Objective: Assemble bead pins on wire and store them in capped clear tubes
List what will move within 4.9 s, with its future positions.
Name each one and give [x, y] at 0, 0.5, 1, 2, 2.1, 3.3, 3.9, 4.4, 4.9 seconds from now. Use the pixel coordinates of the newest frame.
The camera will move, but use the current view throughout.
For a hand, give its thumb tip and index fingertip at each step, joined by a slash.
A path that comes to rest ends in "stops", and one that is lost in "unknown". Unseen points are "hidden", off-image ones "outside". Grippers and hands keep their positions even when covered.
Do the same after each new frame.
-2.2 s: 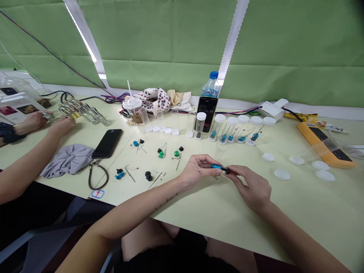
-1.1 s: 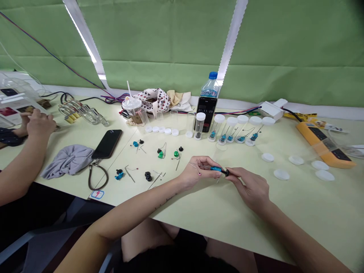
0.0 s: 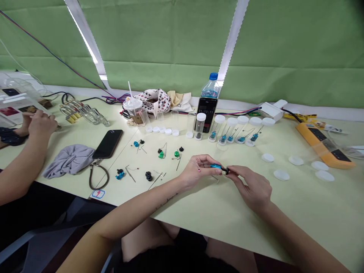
blue cylindrical part with black knob: [219, 168] [220, 169] [220, 170] [220, 170] [221, 170] [220, 170] [220, 169] [221, 174] [221, 181]
left hand: [222, 173]/[219, 166] [223, 176]/[220, 168] [223, 176]/[220, 169] [222, 177]/[220, 169] [223, 177]/[220, 169] [223, 176]/[220, 169] [221, 173]/[219, 168] [224, 181]/[221, 171] [222, 189]/[220, 177]
right hand: [231, 174]/[229, 170] [231, 174]/[228, 171] [231, 174]/[228, 172] [231, 175]/[228, 172] [231, 175]/[228, 172] [231, 175]/[227, 173] [233, 175]/[227, 171] [245, 173]/[234, 169] [253, 163]/[243, 161]

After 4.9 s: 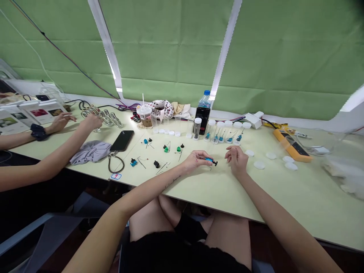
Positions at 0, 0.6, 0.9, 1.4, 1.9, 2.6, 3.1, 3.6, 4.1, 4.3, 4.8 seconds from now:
blue cylindrical part with black knob: [211, 161] [206, 154] [208, 155] [208, 156] [208, 156] [207, 156] [207, 157] [207, 157] [206, 154] [207, 155] [207, 157]
left hand: [211, 165]/[211, 160] [207, 157]/[207, 154] stops
right hand: [233, 150]/[227, 151] [218, 160]/[217, 153] [213, 162]/[213, 154] [215, 160]/[212, 157] [214, 160]/[212, 159] [214, 161]/[211, 158] [214, 161]/[210, 158] [213, 161]/[210, 160] [213, 160]/[212, 156] [213, 160]/[212, 157] [214, 162]/[211, 159]

